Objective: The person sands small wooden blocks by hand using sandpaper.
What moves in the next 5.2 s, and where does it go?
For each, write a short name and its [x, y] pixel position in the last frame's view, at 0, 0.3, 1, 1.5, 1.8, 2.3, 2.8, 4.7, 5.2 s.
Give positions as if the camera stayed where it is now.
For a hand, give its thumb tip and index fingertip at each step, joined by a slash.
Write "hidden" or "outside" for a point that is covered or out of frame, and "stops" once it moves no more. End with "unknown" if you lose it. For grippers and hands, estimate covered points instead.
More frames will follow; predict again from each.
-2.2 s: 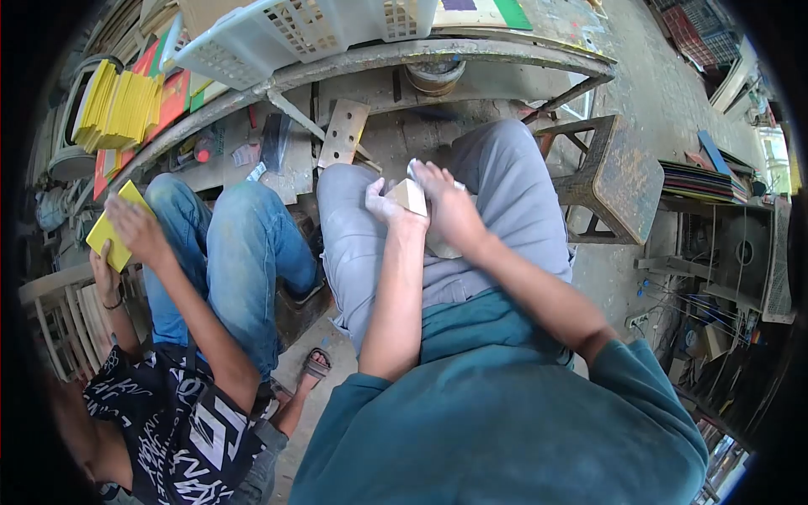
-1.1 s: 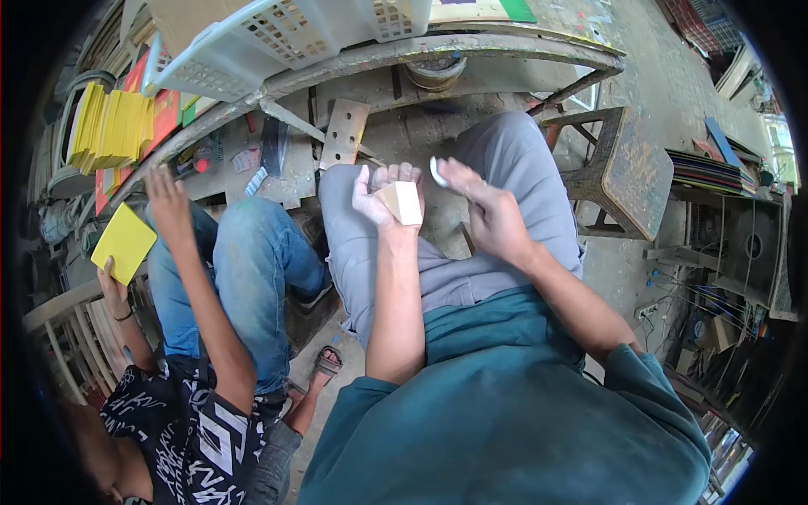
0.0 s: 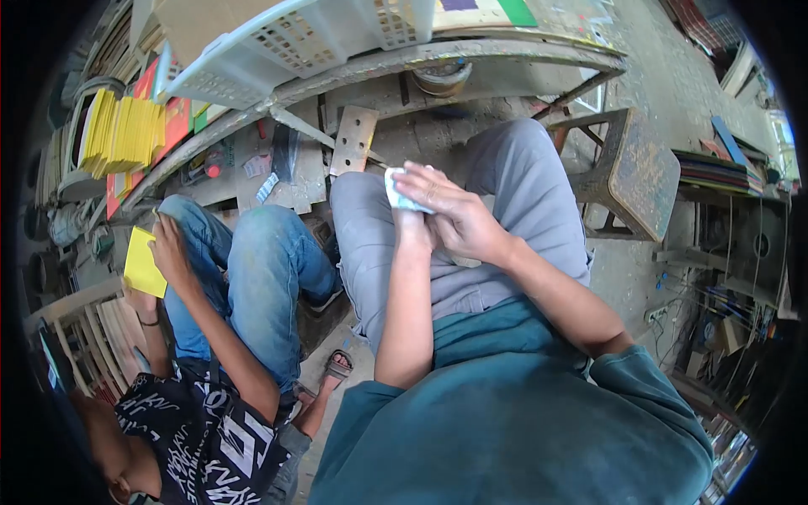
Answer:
small triangular wooden block: hidden hidden [397, 184] [441, 199] [408, 185] [427, 171] [449, 155] hidden hidden
maroon sandpaper with blue-printed white back: [404, 189] [384, 196] [422, 193] [440, 138] [459, 247] [442, 200] [492, 158] [438, 154] [429, 162]
left hand: [388, 174]/[419, 171] [361, 187]/[390, 168] [384, 179]/[399, 169] [421, 160]/[446, 162] [368, 164]/[396, 167] [427, 161]/[447, 164] [422, 150]/[434, 142] [197, 231]/[196, 214] unknown
right hand: [439, 206]/[404, 181] [425, 208]/[384, 188] [450, 193]/[418, 187] [471, 152]/[425, 137] [484, 256]/[450, 242] [469, 207]/[431, 213] [499, 182]/[483, 150] [428, 167]/[426, 162] unknown

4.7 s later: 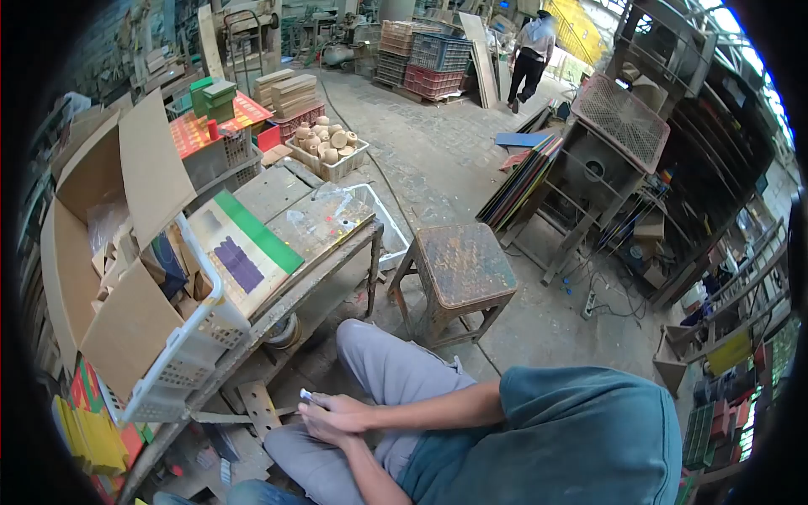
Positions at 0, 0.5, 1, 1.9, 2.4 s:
maroon sandpaper with blue-printed white back: [307, 395] [304, 405] [301, 416] [296, 425] [290, 413]

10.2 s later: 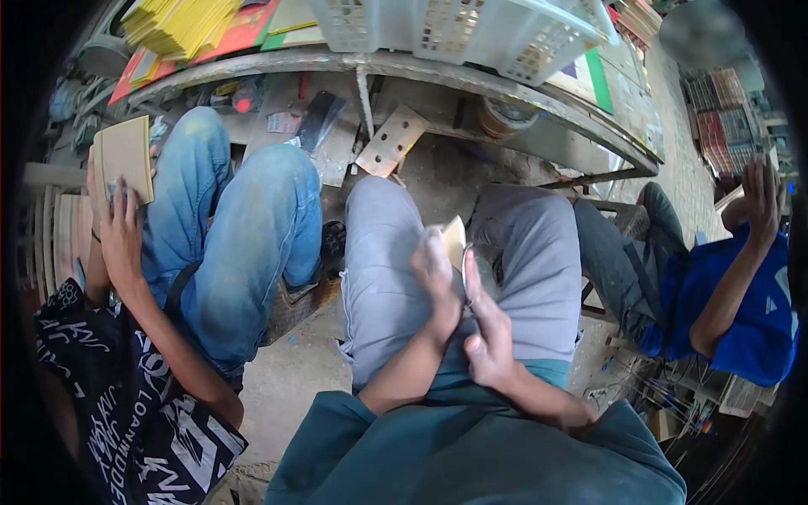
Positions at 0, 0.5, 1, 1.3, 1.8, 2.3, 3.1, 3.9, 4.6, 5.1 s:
small triangular wooden block: [453, 240] [434, 228] [439, 224] [433, 232] [445, 238] [452, 239] [384, 220] [385, 227] [384, 226] [398, 219]
maroon sandpaper with blue-printed white back: [466, 271] [454, 247] [478, 212] [469, 224] [480, 234] [486, 239] [423, 213] [419, 220] [419, 219] [433, 216]
maroon sandpaper with blue-printed white back: hidden hidden hidden hidden hidden hidden hidden [600, 182] [664, 209] [693, 190]
left hand: [438, 235]/[456, 242] [412, 216]/[428, 218] [460, 214]/[449, 206] [461, 225]/[447, 216] [476, 232]/[459, 220] [481, 238]/[463, 223] [417, 216]/[394, 208] [412, 222]/[398, 206] [414, 222]/[395, 201] [432, 220]/[412, 198]
right hand: [475, 321]/[477, 256] [468, 273]/[462, 250] [488, 189]/[476, 186] [492, 138]/[504, 137] [484, 112]/[516, 98] [519, 111]/[550, 97] [472, 88]/[477, 76] [608, 187]/[599, 174] [665, 223]/[667, 203] [690, 211]/[688, 194]

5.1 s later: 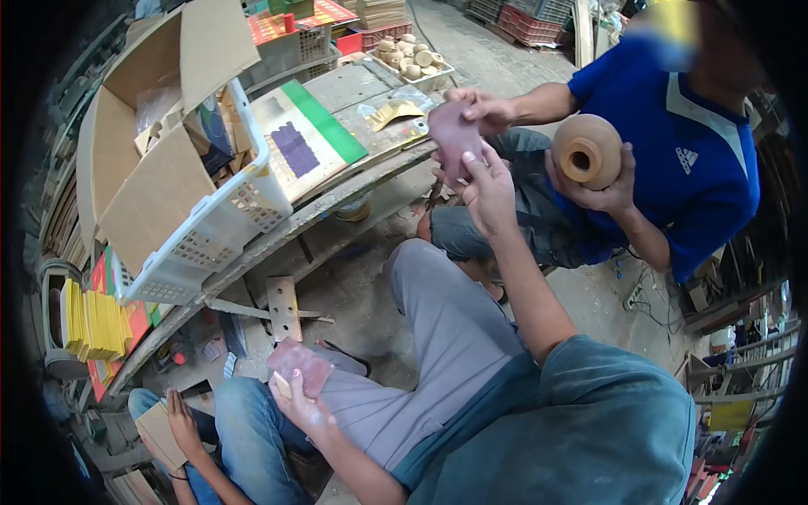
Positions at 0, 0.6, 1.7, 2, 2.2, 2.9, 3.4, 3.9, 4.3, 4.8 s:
small triangular wooden block: [282, 385] hidden hidden [305, 328] [315, 322] [316, 324] [318, 329] [338, 345] [360, 372] [352, 383]
maroon sandpaper with blue-printed white back: [300, 366] [326, 298] [321, 297] [361, 264] [329, 305] [316, 332] [326, 352] [335, 304] [370, 324] [443, 351]
left hand: [298, 371]/[282, 365] [322, 311]/[331, 292] [328, 311]/[337, 308] [292, 324]/[305, 318] [293, 322]/[305, 305] [304, 330]/[318, 324] [308, 343]/[318, 319] [305, 344]/[321, 319] [385, 381]/[368, 344] [371, 409]/[337, 358]
right hand: [467, 156]/[459, 141] [335, 341]/[327, 290] [340, 320]/[328, 302] [363, 273]/[358, 269] [332, 304]/[337, 273] [328, 370]/[317, 320] [338, 388]/[322, 330] [338, 317]/[322, 306] [396, 317]/[345, 339] [439, 354]/[406, 357]

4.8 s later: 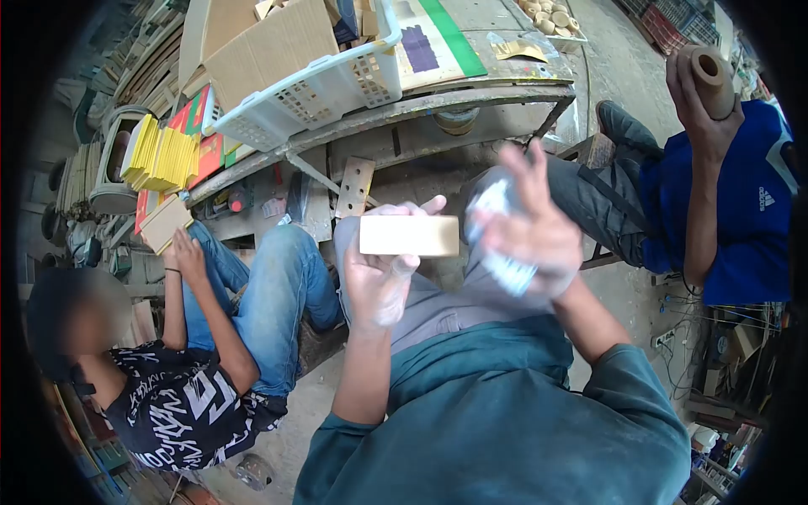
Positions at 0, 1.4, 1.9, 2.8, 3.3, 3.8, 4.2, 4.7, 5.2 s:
small triangular wooden block: [409, 235] [427, 268] [440, 222] [447, 267] [460, 254] [435, 240] [431, 245] [428, 274] hidden
maroon sandpaper with blue-printed white back: [502, 236] [505, 164] [470, 285] [566, 182] [550, 209] [505, 222] [490, 245] [461, 197] [452, 269]
left hand: [416, 262]/[404, 212] [400, 228]/[446, 218] [398, 196]/[463, 203] [433, 221]/[464, 217] [444, 232]/[460, 201] [416, 227]/[447, 204] [415, 232]/[439, 203] [399, 223]/[453, 250] [406, 235]/[422, 216]
right hand: [496, 241]/[471, 223] [510, 175]/[475, 161] [488, 284]/[460, 303] [545, 172]/[530, 140] [535, 207]/[518, 167] [485, 225]/[470, 203] [484, 259]/[462, 250] [456, 219]/[428, 212] [464, 257]/[425, 264]

